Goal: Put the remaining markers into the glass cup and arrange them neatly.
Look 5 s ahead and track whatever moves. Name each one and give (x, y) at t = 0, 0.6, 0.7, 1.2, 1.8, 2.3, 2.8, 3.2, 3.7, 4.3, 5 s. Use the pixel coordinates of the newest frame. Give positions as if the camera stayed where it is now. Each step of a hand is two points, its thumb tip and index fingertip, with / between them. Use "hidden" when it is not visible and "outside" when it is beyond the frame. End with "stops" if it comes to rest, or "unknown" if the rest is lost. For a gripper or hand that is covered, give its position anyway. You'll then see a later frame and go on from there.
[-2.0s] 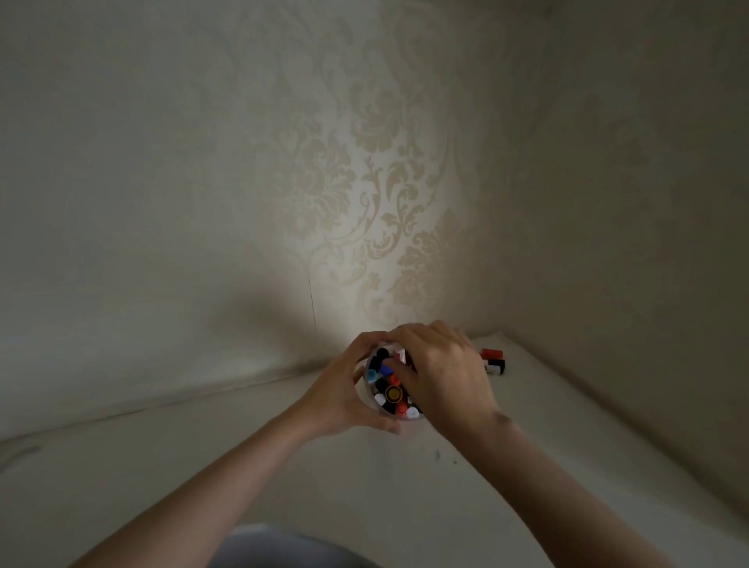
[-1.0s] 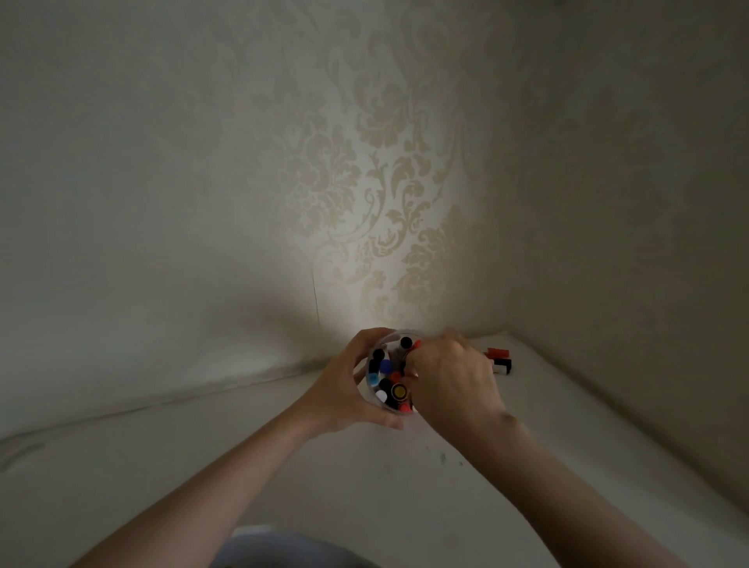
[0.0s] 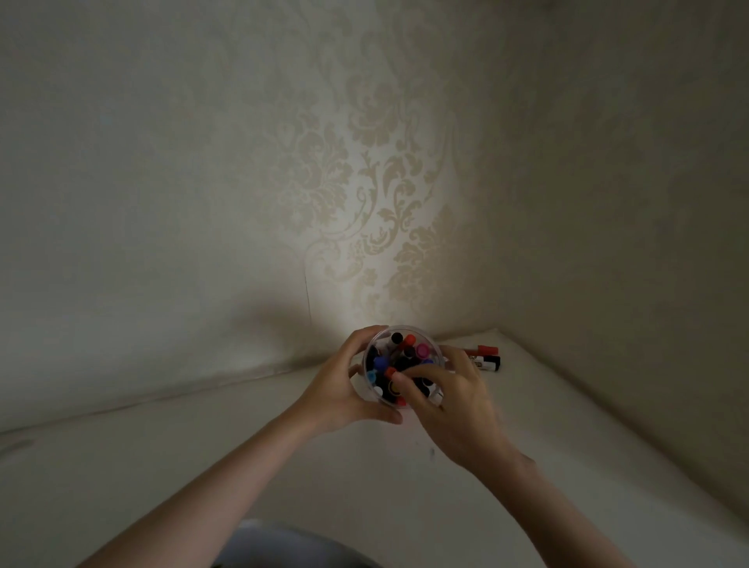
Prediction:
clear cup of markers: (399, 368) (394, 370) (392, 370) (390, 367) (390, 359) (391, 373) (379, 371) (391, 376) (392, 370) (383, 363) (385, 354)
pink-capped marker: (423, 350) hidden hidden hidden (415, 335) (409, 355) (393, 358) (403, 362) (405, 356) (394, 349) (396, 340)
slim grey pen with black cap: hidden hidden hidden hidden (456, 417) (456, 417) (456, 417) (467, 411) (421, 344) hidden hidden
white marker with black cap: (477, 367) (477, 367) (477, 367) (477, 367) (477, 367) (477, 367) (477, 367) (477, 367) (477, 367) (477, 367) (466, 356)
left hand: (401, 417)/(391, 331) (397, 418)/(393, 331) (394, 418)/(392, 331) (391, 415)/(387, 330) (389, 406)/(379, 326) (390, 421)/(379, 335) (382, 418)/(369, 336) (395, 423)/(378, 336) (395, 421)/(378, 332) (386, 408)/(369, 331) (388, 398)/(373, 324)
right hand: (395, 378)/(399, 373) (385, 345)/(385, 343) (389, 354)/(386, 346) (406, 366)/(397, 350) (431, 321)/(427, 315) (398, 356)/(399, 344) (465, 394)/(474, 374) (489, 426)/(485, 417) (444, 349)/(443, 339) (482, 337)/(476, 336) (483, 351)/(484, 350)

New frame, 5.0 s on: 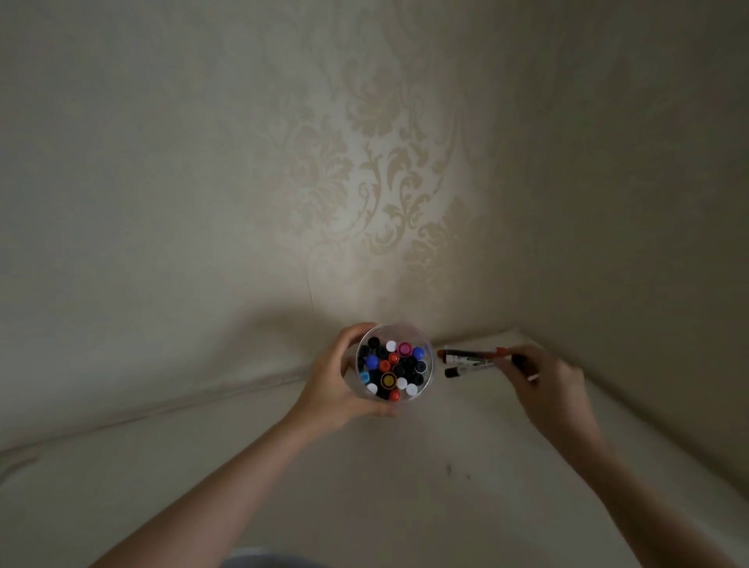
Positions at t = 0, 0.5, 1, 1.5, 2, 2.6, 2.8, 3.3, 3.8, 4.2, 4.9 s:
white marker with black cap: (483, 367) (424, 354) hidden hidden hidden hidden hidden hidden hidden hidden hidden
white marker with black cap: (474, 360) (474, 360) (474, 360) (474, 360) (474, 360) (476, 367) (467, 321) (390, 343) hidden hidden hidden
right hand: (503, 359)/(504, 357) (438, 354)/(438, 343) (411, 346)/(407, 330) (418, 359)/(410, 357) (505, 384)/(507, 357) (502, 368)/(496, 363) (528, 325)/(531, 312) (420, 339)/(420, 326) (387, 350)/(386, 350) (499, 320)/(484, 323) (499, 345)/(495, 342)

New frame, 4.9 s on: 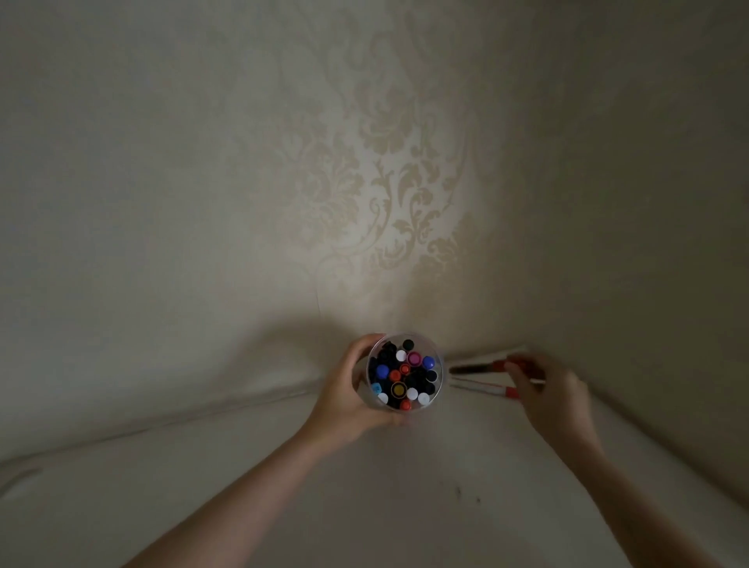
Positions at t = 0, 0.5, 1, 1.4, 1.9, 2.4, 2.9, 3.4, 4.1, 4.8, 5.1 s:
clear cup of markers: (405, 372) (398, 387) (394, 380) (386, 370) (391, 375) (391, 377) (395, 382) (394, 379) (389, 380) (386, 378) (380, 374)
pink-capped marker: (414, 358) (406, 371) (405, 367) (394, 354) (400, 360) (400, 360) (405, 368) (404, 366) (398, 365) (397, 363) (388, 358)
dark pen with red cap: (491, 368) hidden (350, 393) (361, 355) (374, 362) (361, 361) hidden hidden hidden hidden hidden
clear pen with red cap: (488, 388) (488, 388) (488, 388) (452, 501) (475, 370) (415, 372) (411, 366) (401, 359) (388, 362) (380, 355) (379, 350)
left hand: (411, 420)/(388, 343) (409, 444)/(375, 357) (413, 429)/(373, 352) (400, 417)/(368, 348) (403, 430)/(371, 350) (405, 430)/(371, 352) (410, 433)/(373, 354) (414, 430)/(374, 353) (409, 431)/(372, 354) (410, 421)/(369, 353) (407, 418)/(366, 351)
right hand: (509, 363)/(505, 360) (464, 380)/(460, 367) (420, 345)/(418, 339) (460, 508)/(469, 492) (505, 359)/(512, 363) (436, 360)/(442, 370) (419, 357)/(432, 357) (419, 345)/(424, 350) (407, 373)/(397, 347) (411, 386)/(403, 342) (404, 389)/(395, 347)

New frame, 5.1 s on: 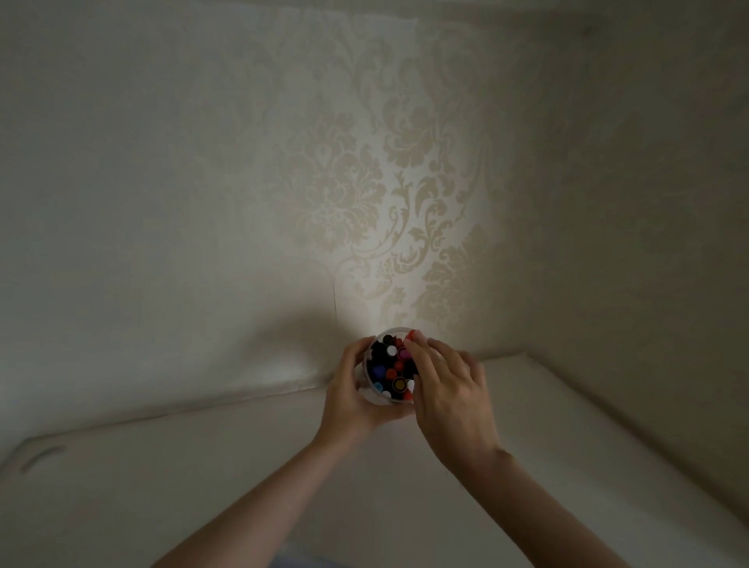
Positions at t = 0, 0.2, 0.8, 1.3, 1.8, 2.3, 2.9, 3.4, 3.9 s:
clear cup of markers: (396, 368) (404, 373) (400, 379) (404, 376) (397, 378) (397, 381) (406, 383) (409, 384) (454, 423)
pink-capped marker: (404, 354) (411, 359) (404, 365) (400, 363) (395, 362) (395, 365) (404, 364) (409, 356) (456, 372)
clear pen with red cap: (411, 337) (417, 346) (413, 351) (417, 344) (402, 349) (401, 350) (409, 353) (412, 347) (464, 367)
left hand: (420, 409)/(383, 347) (420, 413)/(386, 349) (410, 428)/(391, 346) (416, 414)/(393, 347) (411, 416)/(383, 347) (412, 420)/(386, 351) (417, 422)/(395, 350) (425, 419)/(393, 341) (447, 459)/(423, 383)
right hand: (419, 382)/(411, 343) (433, 357)/(427, 333) (422, 353)/(415, 346) (416, 337)/(422, 343) (409, 339)/(409, 325) (407, 346)/(407, 340) (420, 350)/(423, 338) (446, 392)/(441, 361) (459, 473)/(480, 404)

